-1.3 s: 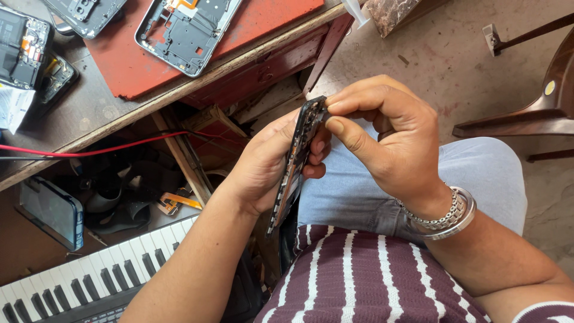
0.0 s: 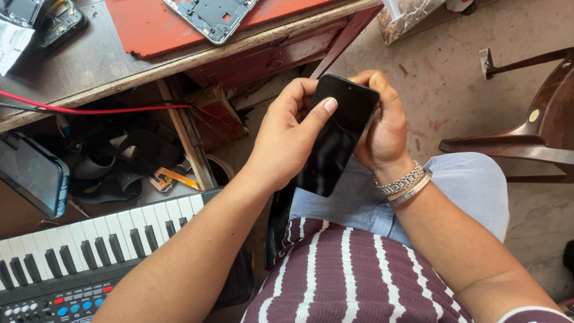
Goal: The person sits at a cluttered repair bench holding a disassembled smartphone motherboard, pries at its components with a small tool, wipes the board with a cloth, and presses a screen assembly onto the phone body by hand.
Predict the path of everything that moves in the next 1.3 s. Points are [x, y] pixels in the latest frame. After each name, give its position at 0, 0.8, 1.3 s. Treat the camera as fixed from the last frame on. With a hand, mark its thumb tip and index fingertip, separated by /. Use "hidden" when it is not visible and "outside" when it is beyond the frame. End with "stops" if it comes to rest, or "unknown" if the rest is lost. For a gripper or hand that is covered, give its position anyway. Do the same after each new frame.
right hand: [382, 76]/[356, 80] [374, 84]/[356, 84] [384, 76]/[358, 85]

